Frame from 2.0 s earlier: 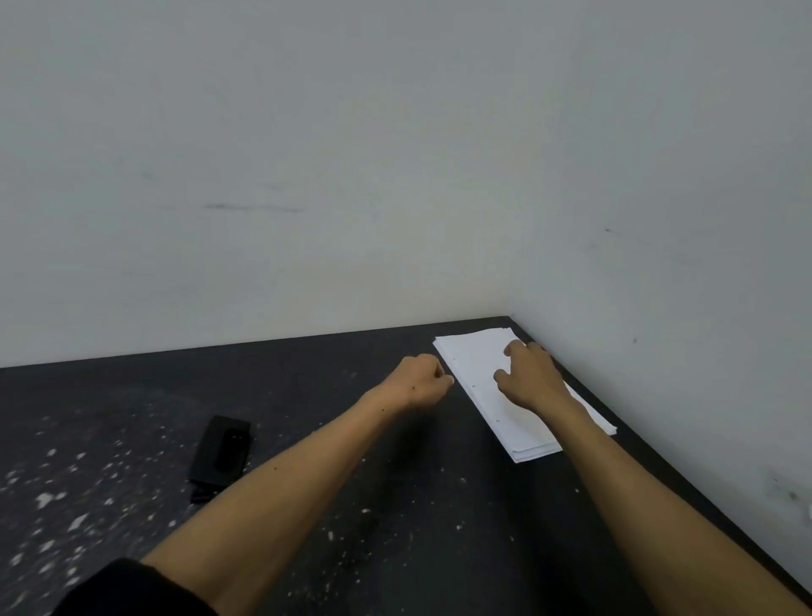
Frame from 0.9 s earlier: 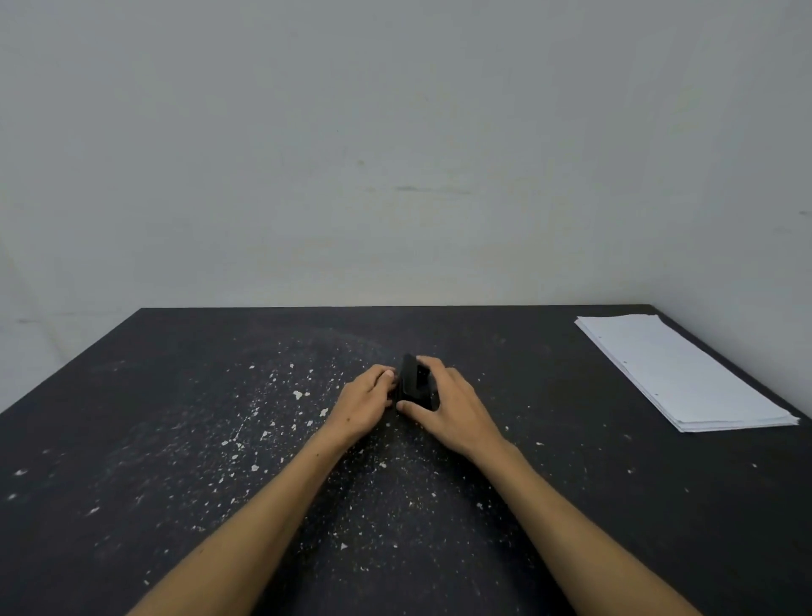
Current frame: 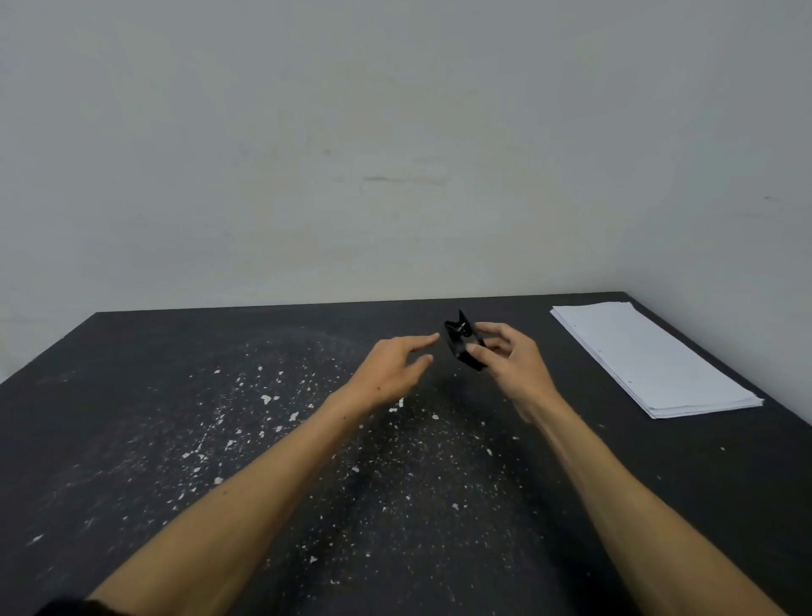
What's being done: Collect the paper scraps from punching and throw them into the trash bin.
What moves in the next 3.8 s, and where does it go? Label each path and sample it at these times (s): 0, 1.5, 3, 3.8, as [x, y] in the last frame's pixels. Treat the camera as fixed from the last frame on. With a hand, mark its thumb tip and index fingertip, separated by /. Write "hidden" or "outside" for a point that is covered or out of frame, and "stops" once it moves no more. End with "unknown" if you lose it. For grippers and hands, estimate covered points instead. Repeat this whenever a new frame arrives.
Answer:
black hole punch: [464, 342] [546, 331] [538, 340] [538, 340]
bunch of small white paper scraps: [397, 405] [397, 405] hidden [387, 379]
left hand: [429, 355]/[437, 330] [528, 368]/[526, 346] [345, 362]/[350, 356] [358, 361]/[389, 368]
right hand: [469, 347]/[473, 327] [543, 347]/[557, 323] [398, 402]/[390, 406] [385, 375]/[382, 374]

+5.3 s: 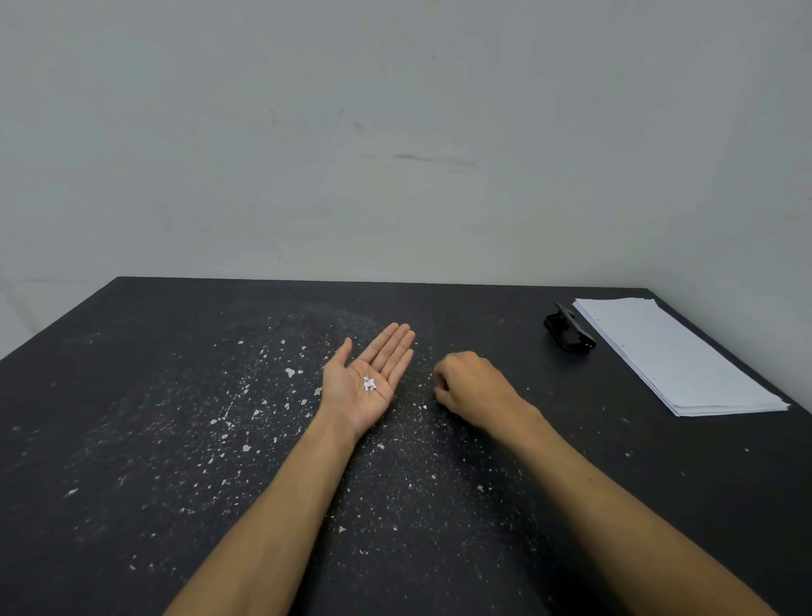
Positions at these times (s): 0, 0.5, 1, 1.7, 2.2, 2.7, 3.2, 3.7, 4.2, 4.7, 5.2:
bunch of small white paper scraps: [369, 384] [370, 384] [370, 385] [373, 391] [357, 390] [356, 391] [390, 387] [497, 449] [663, 505] hidden hidden
left hand: [358, 339]/[403, 337] [358, 338]/[402, 338] [357, 339]/[402, 338] [361, 346]/[405, 346] [341, 347]/[387, 342] [342, 346]/[388, 341] [366, 337]/[418, 332] [545, 361]/[581, 379] [744, 428]/[739, 457] outside outside
right hand: [442, 385]/[448, 390] [429, 399]/[428, 401] [419, 394]/[421, 392] [388, 375]/[391, 387] [419, 351]/[417, 357] [424, 407]/[430, 374] [461, 357]/[425, 371] [527, 404]/[485, 374] [701, 452]/[670, 415] outside outside

